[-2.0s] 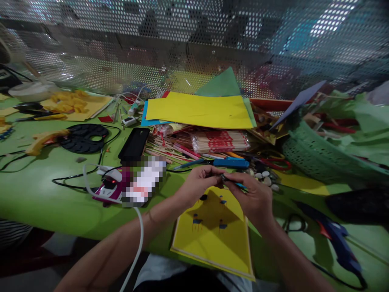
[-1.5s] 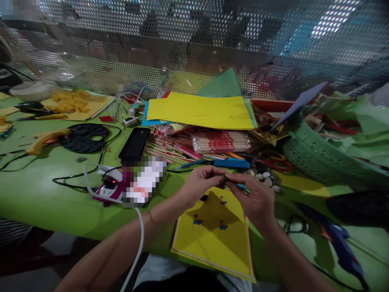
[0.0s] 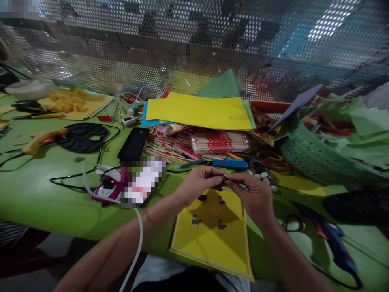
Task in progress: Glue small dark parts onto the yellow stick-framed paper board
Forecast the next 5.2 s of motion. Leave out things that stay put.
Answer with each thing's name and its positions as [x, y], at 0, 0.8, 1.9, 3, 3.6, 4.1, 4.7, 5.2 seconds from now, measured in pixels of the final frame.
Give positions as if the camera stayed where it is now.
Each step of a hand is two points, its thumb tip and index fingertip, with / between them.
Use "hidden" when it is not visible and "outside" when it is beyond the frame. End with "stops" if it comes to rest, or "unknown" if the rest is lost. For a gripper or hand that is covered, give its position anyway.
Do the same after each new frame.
left hand: [228, 179]/[227, 178] [228, 182]/[228, 179] [228, 176]/[230, 169] [227, 181]/[234, 173] [221, 181]/[230, 177] [220, 183]/[229, 176] stops
right hand: [229, 181]/[226, 177] [229, 181]/[225, 178] [232, 178]/[231, 175] [229, 179]/[230, 175] [227, 180]/[228, 187] stops

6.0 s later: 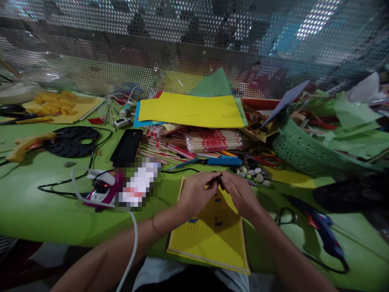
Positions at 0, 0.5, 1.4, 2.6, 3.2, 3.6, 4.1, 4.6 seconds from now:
small dark pebble piece: [219, 179] [219, 182] [208, 191] [219, 172] [220, 174] stops
left hand: [215, 182]/[223, 175] [214, 180]/[224, 178] [204, 164]/[207, 160] [219, 176]/[218, 170] [218, 178]/[220, 173] [218, 179]/[220, 176] [216, 180]/[222, 177] [216, 179]/[219, 175]
right hand: [222, 178]/[221, 187] [222, 178]/[221, 188] [214, 193]/[210, 192] [223, 175]/[224, 179] [220, 176]/[228, 186] stops

